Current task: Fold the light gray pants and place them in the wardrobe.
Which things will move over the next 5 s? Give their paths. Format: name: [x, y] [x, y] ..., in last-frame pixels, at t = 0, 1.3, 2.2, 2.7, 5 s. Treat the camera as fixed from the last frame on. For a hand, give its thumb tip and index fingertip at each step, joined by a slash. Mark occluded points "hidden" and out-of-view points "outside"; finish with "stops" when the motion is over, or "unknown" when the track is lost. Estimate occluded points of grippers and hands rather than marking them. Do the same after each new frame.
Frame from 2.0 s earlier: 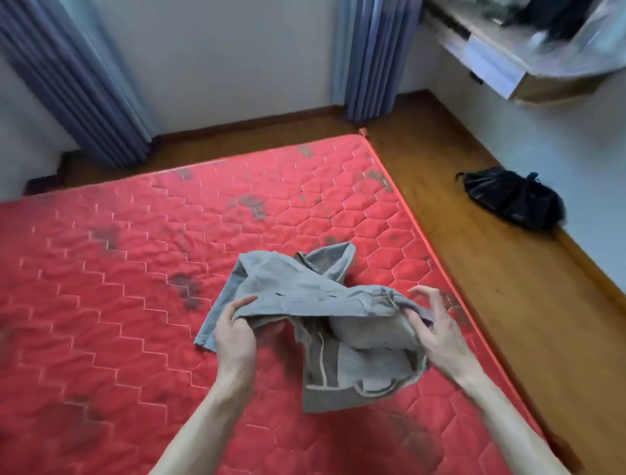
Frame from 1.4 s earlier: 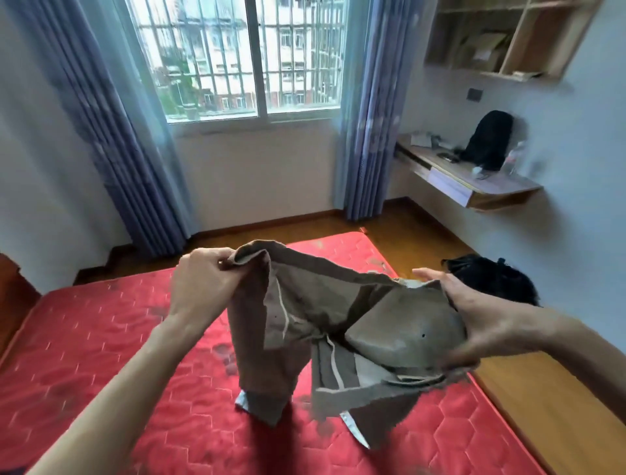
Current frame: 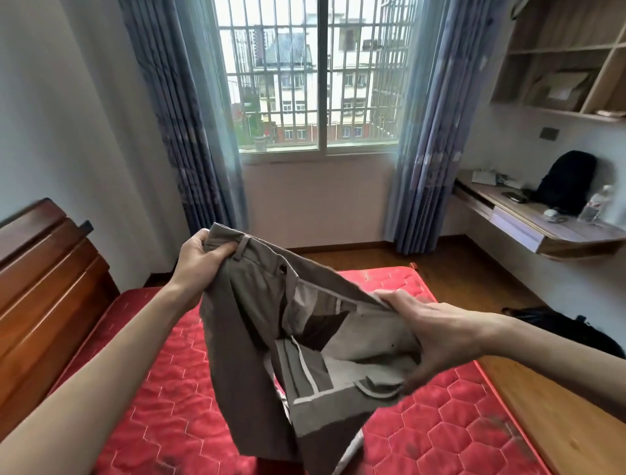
light gray pants: [289, 357] [316, 366] [306, 371] [320, 342] [313, 434]
left hand: [236, 243]/[228, 242] [240, 299]/[238, 301] [291, 297]/[299, 302] [306, 229]/[285, 227] outside
right hand: [406, 393]/[371, 300] [367, 294]/[372, 299] [319, 319]/[314, 296] [341, 240]/[340, 244] outside

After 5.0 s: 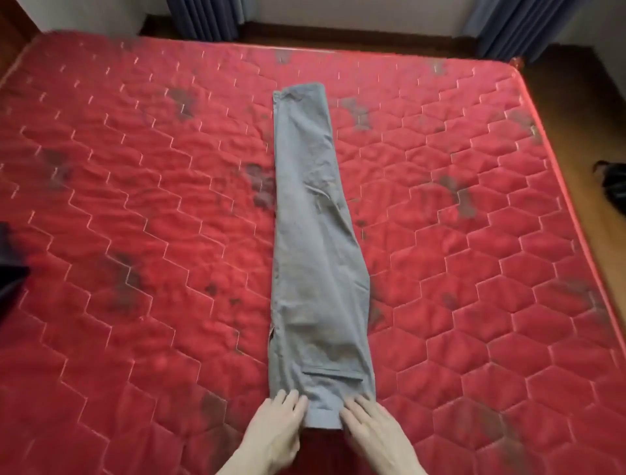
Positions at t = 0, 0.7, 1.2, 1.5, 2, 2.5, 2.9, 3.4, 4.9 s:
light gray pants: [318, 264] [317, 280] [317, 280] [321, 288] [311, 279] [312, 268] [313, 268] [313, 268] [310, 293]
left hand: [292, 454]/[298, 414] [290, 361]/[298, 334] [276, 373]/[301, 349] [279, 399]/[296, 363] [276, 358]/[272, 363] [261, 314]/[260, 319] [312, 352]/[310, 320] [282, 387]/[297, 337] [269, 309]/[271, 311]
right hand: [352, 431]/[350, 435] [335, 356]/[328, 327] [362, 373]/[334, 352] [358, 383]/[336, 365] [365, 349]/[373, 367] [372, 314]/[369, 319] [326, 334]/[332, 300] [344, 371]/[339, 326] [357, 295]/[360, 297]

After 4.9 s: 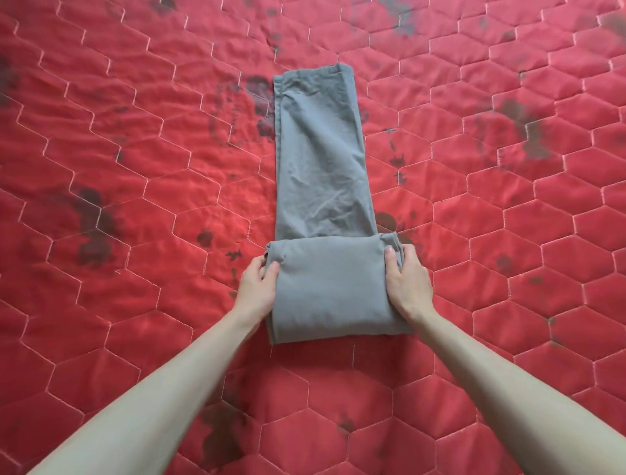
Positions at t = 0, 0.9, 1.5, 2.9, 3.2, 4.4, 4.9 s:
light gray pants: [331, 245] [331, 242] [329, 243] [320, 201] [321, 205] [325, 228] [306, 203]
left hand: [278, 263]/[280, 266] [318, 341]/[313, 276] [307, 333]/[314, 276] [286, 221]/[265, 196] [309, 230]/[300, 198] [292, 281]/[321, 256] [255, 201]/[257, 210]
right hand: [391, 250]/[394, 253] [356, 326]/[370, 273] [393, 346]/[378, 277] [362, 198]/[377, 175] [329, 223]/[344, 190] [390, 268]/[370, 233] [362, 181]/[363, 195]

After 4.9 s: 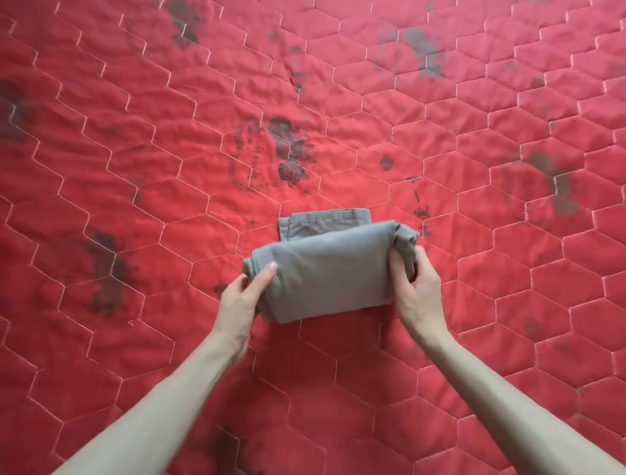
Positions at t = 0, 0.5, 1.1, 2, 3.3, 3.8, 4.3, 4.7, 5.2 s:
light gray pants: [333, 269] [332, 247] [326, 248] [336, 288] hidden hidden hidden hidden hidden
left hand: [281, 272]/[279, 270] [302, 234]/[272, 206] [306, 245]/[257, 244] [302, 292]/[307, 291] unknown
right hand: [392, 250]/[391, 262] [377, 220]/[392, 198] [346, 235]/[392, 222] [370, 267]/[381, 251] unknown

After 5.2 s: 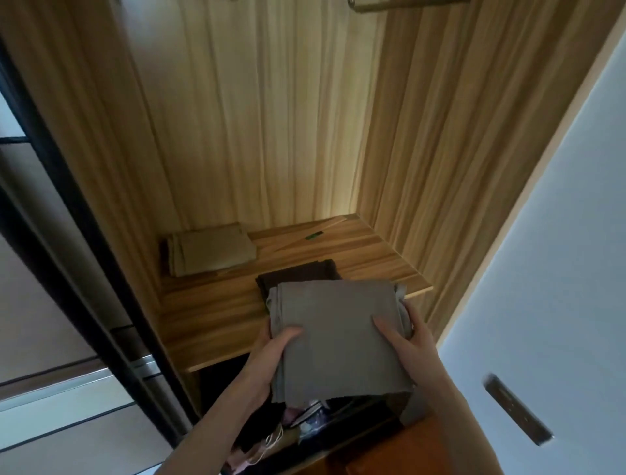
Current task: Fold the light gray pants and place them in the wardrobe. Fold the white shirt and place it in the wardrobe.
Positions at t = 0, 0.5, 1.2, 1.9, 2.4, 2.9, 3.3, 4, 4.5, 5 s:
light gray pants: [339, 338] [312, 277] [304, 286] [303, 286] [303, 286] [303, 286] hidden hidden hidden hidden
left hand: [306, 323]/[288, 309] [286, 269]/[272, 263] [285, 277]/[264, 280] [292, 279]/[273, 270] [223, 321]/[196, 305] unknown
right hand: [375, 320]/[385, 302] [336, 255]/[344, 243] [324, 266]/[335, 258] [315, 271]/[320, 256] [265, 301]/[265, 271] outside unknown

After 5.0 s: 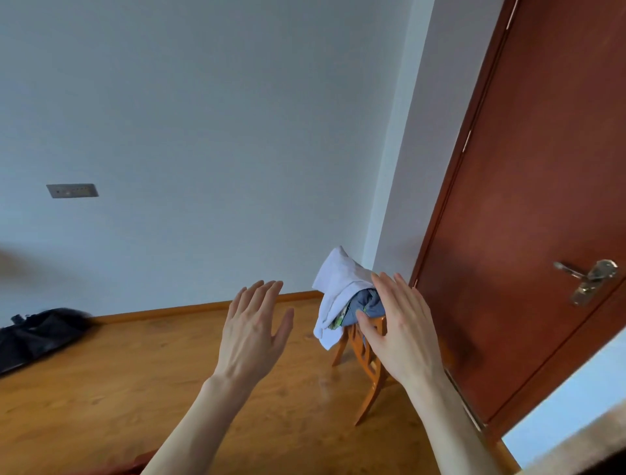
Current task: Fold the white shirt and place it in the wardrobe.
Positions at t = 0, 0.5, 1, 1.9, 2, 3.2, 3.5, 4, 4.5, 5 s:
white shirt: [338, 289] [338, 289] [338, 289] [339, 271] [344, 260] [292, 205] [275, 222] [245, 228] [140, 280] [12, 393]
left hand: [289, 309]/[278, 284] [312, 252]/[305, 241] [331, 244]/[328, 239] [333, 240]/[338, 245] [338, 238]/[344, 238] [286, 151]/[288, 152] [259, 170]/[231, 164] [223, 183]/[215, 182] [91, 233]/[69, 225] outside
right hand: [359, 309]/[375, 278] [344, 259]/[357, 238] [351, 274]/[359, 252] [354, 228]/[359, 235] [359, 213]/[362, 216] [308, 204]/[314, 207] [299, 192]/[304, 192] [216, 179]/[213, 170] [143, 221]/[165, 224] outside

